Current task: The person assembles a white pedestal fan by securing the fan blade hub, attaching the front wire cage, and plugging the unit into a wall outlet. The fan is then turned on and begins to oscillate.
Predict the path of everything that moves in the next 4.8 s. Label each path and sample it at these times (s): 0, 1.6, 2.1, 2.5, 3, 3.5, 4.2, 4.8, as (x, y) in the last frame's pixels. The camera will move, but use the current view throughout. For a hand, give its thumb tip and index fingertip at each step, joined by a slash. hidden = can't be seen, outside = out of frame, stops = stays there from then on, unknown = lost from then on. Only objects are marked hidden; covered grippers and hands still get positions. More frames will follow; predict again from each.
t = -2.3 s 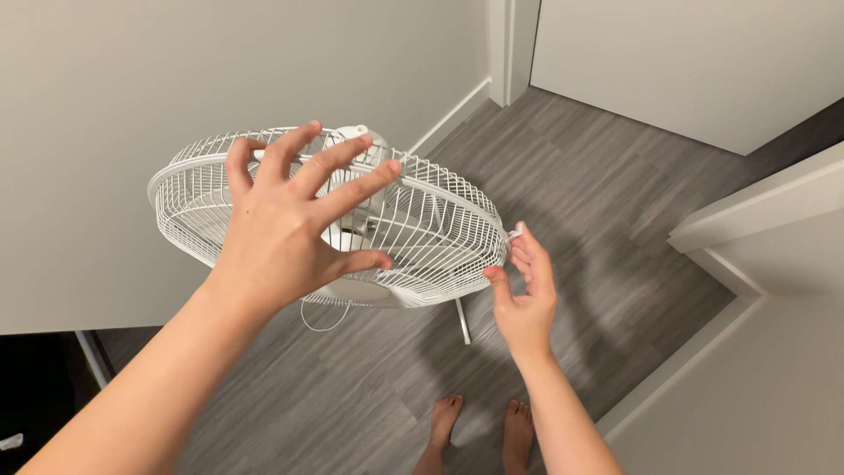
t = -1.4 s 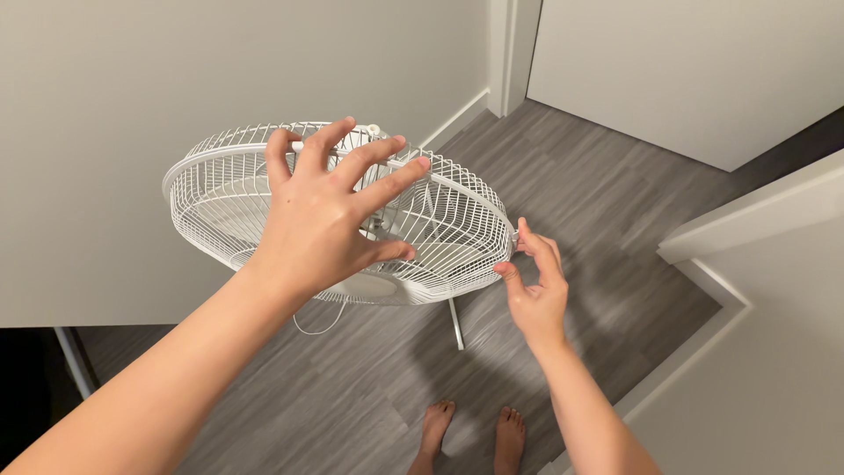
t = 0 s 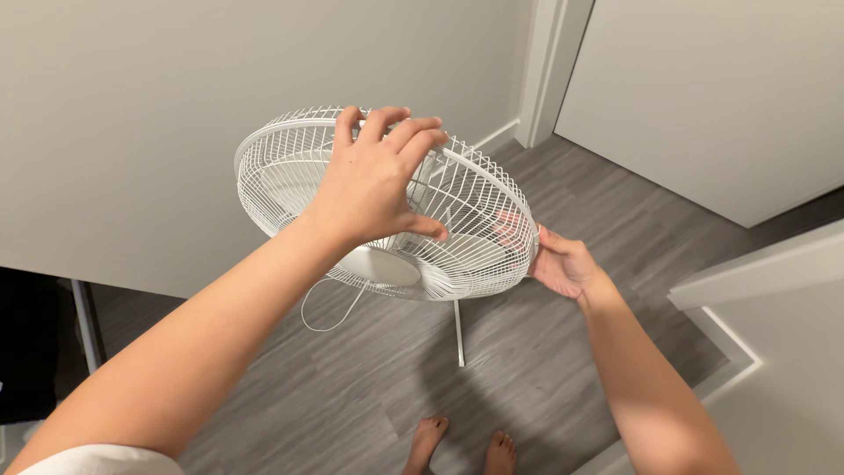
white wire front fan cage: (382, 231) (436, 225) (434, 220) (446, 230) (437, 230) (434, 222) (432, 220) (430, 216)
left hand: (439, 242)/(440, 138) (405, 278)/(378, 226) (431, 269)/(418, 253) (430, 257)/(409, 253) (434, 254)/(415, 253) (433, 250)/(414, 249) (429, 246)/(415, 245) (433, 248)/(416, 242)
right hand: (540, 225)/(505, 216) (549, 260)/(527, 233) (516, 260)/(509, 222) (508, 270)/(515, 229) (482, 280)/(523, 238) (464, 261)/(511, 249) (471, 262)/(510, 247) (471, 242)/(513, 241)

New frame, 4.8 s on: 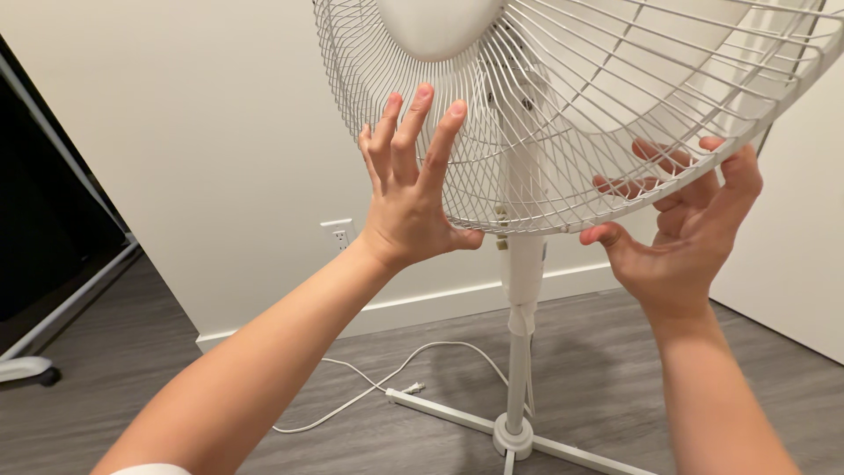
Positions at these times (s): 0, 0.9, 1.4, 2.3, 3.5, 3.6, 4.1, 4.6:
white wire front fan cage: (508, 73) (512, 67) (518, 42) (483, 39) (483, 36) (485, 36) (496, 32) (503, 32)
left hand: (485, 231)/(458, 116) (493, 235)/(465, 115) (486, 240)/(463, 117) (497, 215)/(472, 145) (369, 178)/(407, 180) (369, 178)/(409, 180) (398, 187)/(403, 179) (398, 176)/(404, 172)
right hand: (573, 221)/(724, 152) (581, 218)/(724, 152) (573, 245)/(719, 152) (495, 253)/(586, 198) (512, 213)/(562, 195) (510, 210)/(562, 196) (505, 212)/(569, 194) (505, 215)/(570, 202)

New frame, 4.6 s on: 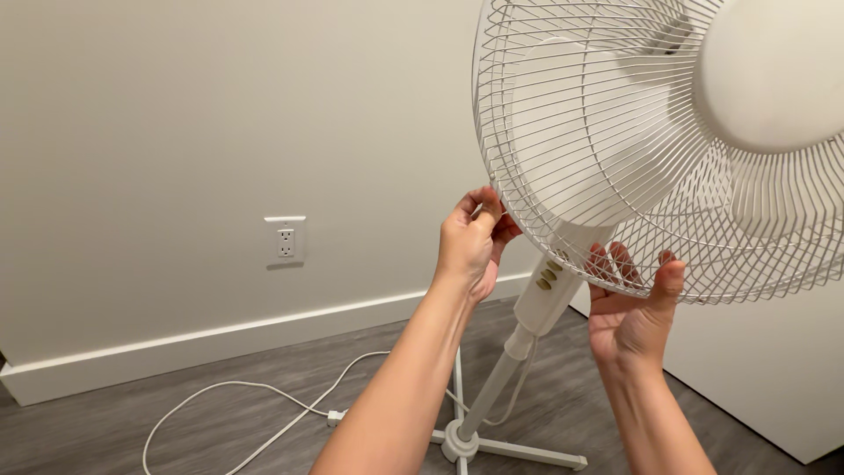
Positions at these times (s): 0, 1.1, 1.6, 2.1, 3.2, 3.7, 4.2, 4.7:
white wire front fan cage: (699, 112) (685, 118) (683, 120) (683, 126) (660, 114) (609, 123) (662, 121) (622, 178)
left hand: (495, 197)/(499, 194) (478, 198)/(488, 196) (475, 196)/(485, 195) (482, 203)/(479, 201) (543, 126)/(423, 116) (504, 186)/(422, 176) (536, 175)/(436, 147) (291, 339)/(297, 327)
right hand: (679, 271)/(662, 253) (660, 277)/(654, 252) (656, 278)/(650, 250) (652, 281)/(651, 253) outside outside outside (778, 371)/(722, 363)

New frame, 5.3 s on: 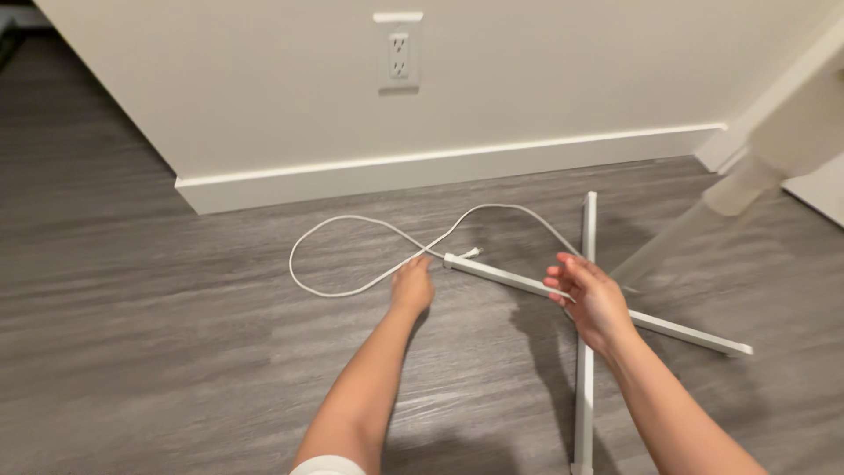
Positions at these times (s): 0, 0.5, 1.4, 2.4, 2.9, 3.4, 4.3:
white power plug with cord: (471, 253) (471, 253) (455, 188) (437, 54) (421, 40) (420, 40) (415, 46)
left hand: (423, 276)/(428, 258) (432, 259)/(441, 240) (443, 236)/(441, 234) (373, 289)/(334, 265) (397, 108)/(381, 100) (411, 51)/(425, 62) (411, 53)/(428, 56)
right hand: (570, 259)/(558, 256) (506, 291)/(511, 264) (454, 201)/(437, 199) (436, 65)/(426, 74) (422, 45)/(414, 56) (424, 39)/(418, 61) (415, 46)/(418, 60)

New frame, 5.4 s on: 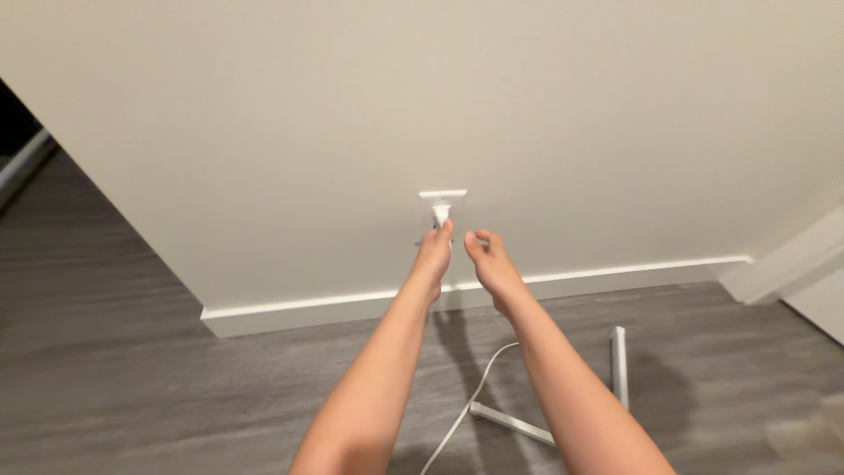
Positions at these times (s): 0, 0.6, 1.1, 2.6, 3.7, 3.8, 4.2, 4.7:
left hand: (447, 222)/(441, 232) (633, 347)/(542, 248) unknown
right hand: (470, 236)/(479, 233) outside/(756, 462) outside (825, 406)/(802, 360) (834, 443)/outside outside (837, 442)/outside (821, 429)/outside

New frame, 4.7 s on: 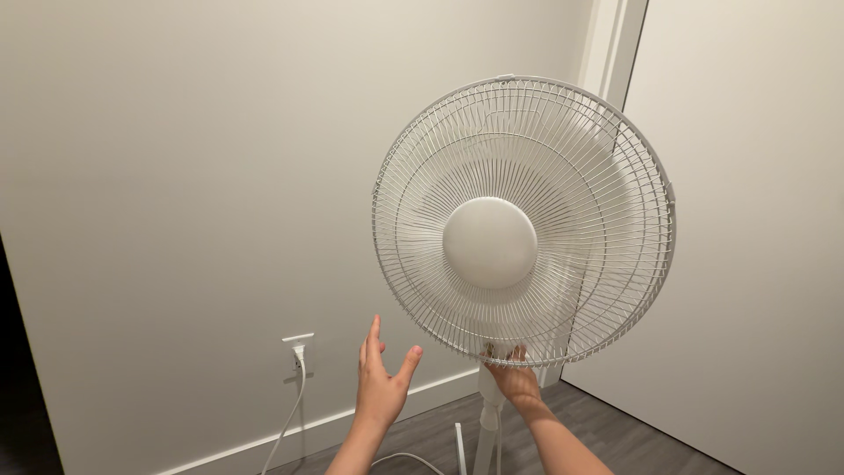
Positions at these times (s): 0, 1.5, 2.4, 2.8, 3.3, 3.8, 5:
left hand: (418, 349)/(374, 318) (410, 352)/(365, 322) (409, 348)/(367, 318) (401, 359)/(360, 331) (381, 382)/(345, 358) (367, 418)/(360, 402) (250, 324)/(281, 315)
right hand: (482, 355)/(500, 344) (485, 360)/(501, 342) (485, 361)/(503, 346) (484, 358)/(505, 341) (492, 420)/(549, 415) (474, 469)/(490, 455) (734, 368)/(684, 328)

